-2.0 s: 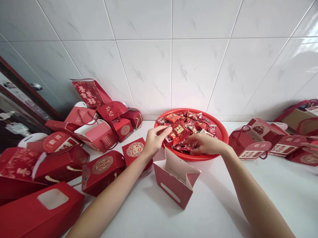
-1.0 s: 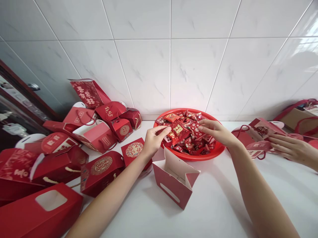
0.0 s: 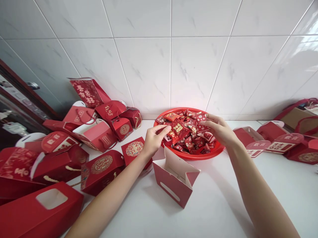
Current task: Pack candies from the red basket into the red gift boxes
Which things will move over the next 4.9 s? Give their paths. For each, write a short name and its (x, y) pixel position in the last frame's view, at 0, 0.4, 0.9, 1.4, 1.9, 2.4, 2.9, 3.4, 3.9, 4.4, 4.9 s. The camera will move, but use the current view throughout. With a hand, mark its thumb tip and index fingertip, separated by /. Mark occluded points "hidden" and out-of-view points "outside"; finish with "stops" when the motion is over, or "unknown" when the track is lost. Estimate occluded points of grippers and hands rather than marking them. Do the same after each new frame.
red gift box with oval window: (175, 177) (175, 177) (175, 177) (175, 177) (175, 177) (175, 177) (181, 180) (184, 185) (188, 194) (189, 195) (190, 183)
red and gold candy packets: (177, 131) (178, 130) (167, 121) (164, 123) (182, 142) (194, 139) (199, 147) (195, 168) (199, 191) (199, 197) (211, 163)
red candy packet with white dots: (200, 120) (197, 122) (192, 122) (203, 124) hidden hidden hidden hidden hidden hidden (213, 148)
left hand: (173, 126)/(173, 128) (172, 126)/(172, 128) (159, 118)/(161, 120) (155, 119)/(158, 122) (173, 135)/(176, 139) (160, 133)/(164, 128) (173, 164)/(176, 168) (180, 190)/(187, 164) (173, 201)/(191, 179) (173, 204)/(191, 184) (179, 190)/(191, 165)
right hand: (198, 122)/(199, 122) (196, 123)/(195, 121) (192, 125)/(191, 124) (199, 119)/(197, 121) (176, 153)/(179, 137) (190, 143)/(188, 126) (195, 158)/(190, 136) (196, 177)/(183, 165) (207, 189)/(193, 192) (208, 192)/(190, 193) (201, 172)/(190, 156)

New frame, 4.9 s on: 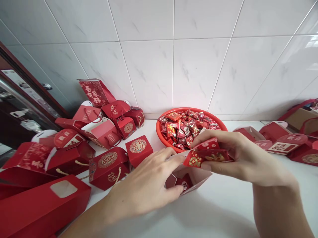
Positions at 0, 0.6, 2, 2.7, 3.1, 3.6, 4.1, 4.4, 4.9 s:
red gift box with oval window: (190, 178) (185, 183) (192, 183) (194, 182) (193, 182) (190, 179) (190, 182) stops
red and gold candy packets: (208, 157) (196, 167) (200, 150) (188, 166) (194, 172) (190, 177) (190, 177) hidden hidden
red candy packet with white dots: (211, 144) (197, 160) hidden (210, 153) (204, 159) (204, 158) (198, 142) (192, 145) (190, 158)
left hand: (179, 184)/(191, 161) (185, 172)/(188, 168) (188, 151)/(186, 159) (179, 164)/(177, 176) (187, 168)/(191, 176) (178, 171)/(178, 179) (191, 148)/(192, 139) (187, 141)/(187, 149) (182, 150)/(185, 154)
right hand: (199, 166)/(189, 152) (197, 172)/(183, 168) (190, 167)/(190, 149) (202, 161)/(199, 164) (197, 165)/(194, 170) (195, 164)/(194, 167) (195, 142)/(184, 132) (192, 160)/(185, 142) (202, 159)/(197, 164)

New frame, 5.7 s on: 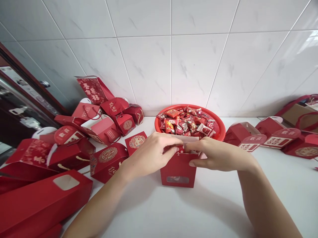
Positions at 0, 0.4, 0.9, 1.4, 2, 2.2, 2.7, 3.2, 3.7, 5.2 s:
red gift box with oval window: (179, 165) (179, 165) (178, 165) (183, 167) (186, 160) (178, 158) (175, 163) (177, 154) (184, 139) (187, 122)
red and gold candy packets: hidden hidden hidden hidden (185, 178) (174, 177) (166, 185) (167, 171) (173, 156) hidden
red candy packet with white dots: (180, 150) hidden hidden hidden hidden (187, 174) (183, 183) (184, 171) (189, 158) hidden
left hand: (176, 146)/(184, 150) (173, 155)/(189, 166) (179, 153)/(180, 152) (172, 153)/(177, 135) (172, 141)/(174, 124) (170, 139)/(171, 123) (168, 133)/(169, 122) (171, 127)/(174, 122) (165, 122)/(167, 114) (185, 142)/(175, 117)
right hand: (193, 162)/(191, 163) (193, 167)/(185, 166) (193, 162)/(189, 163) (197, 159)/(202, 163) (191, 144)/(188, 132) (188, 133)/(187, 119) (187, 133)/(188, 137) (190, 122)/(185, 125) (196, 119)/(200, 124) (201, 110)/(210, 118)

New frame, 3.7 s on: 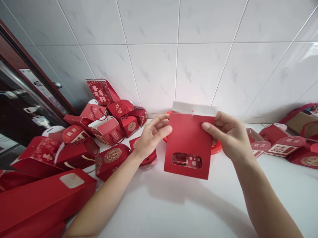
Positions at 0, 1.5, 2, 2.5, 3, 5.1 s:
red gift box with oval window: (190, 142) (193, 126) (191, 123) (193, 123) (193, 119) (187, 126)
left hand: (172, 126)/(172, 117) (190, 145)/(180, 120) (187, 142)/(174, 116) (190, 146)/(174, 115) (187, 142)/(171, 117) (188, 143)/(171, 117)
right hand: (202, 124)/(205, 128) (206, 115)/(214, 123) (205, 112)/(204, 120) (209, 110)/(205, 117) (212, 109)/(208, 121) (200, 116)/(193, 118)

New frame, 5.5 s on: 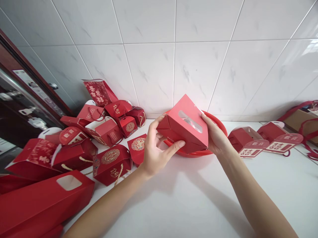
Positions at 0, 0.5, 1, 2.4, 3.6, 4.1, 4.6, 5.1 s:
red gift box with oval window: (185, 125) (189, 124) (198, 112) (184, 161) (313, 173) (310, 173) (306, 173) (306, 173)
left hand: (184, 142)/(166, 116) (193, 155)/(166, 113) (187, 149)/(170, 116) (172, 137)/(175, 129) (168, 141)/(174, 142) (130, 119)/(135, 117) (146, 150)/(151, 138) (146, 155)/(156, 142)
right hand: (199, 113)/(191, 115) (199, 113)/(193, 115) (217, 105)/(206, 109) (194, 139)/(186, 137) outside unknown

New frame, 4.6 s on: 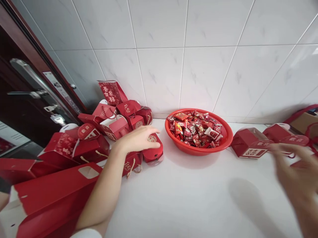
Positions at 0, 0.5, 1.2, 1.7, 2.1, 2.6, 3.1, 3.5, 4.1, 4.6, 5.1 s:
small red gift box with round gold emblem: (153, 147) (151, 143) (184, 175) (178, 179) (180, 175) (185, 176) (184, 175) (187, 174) (184, 175) (186, 173) (187, 175)
left hand: (158, 145)/(161, 135) (156, 150)/(165, 139) (179, 151)/(190, 159) (180, 155)/(186, 162) (173, 160)/(184, 160) (171, 161)/(188, 152) (174, 163)/(186, 153) (170, 159)/(183, 155) (185, 184)/(187, 159) (189, 176)/(188, 159) (185, 157)/(188, 150)

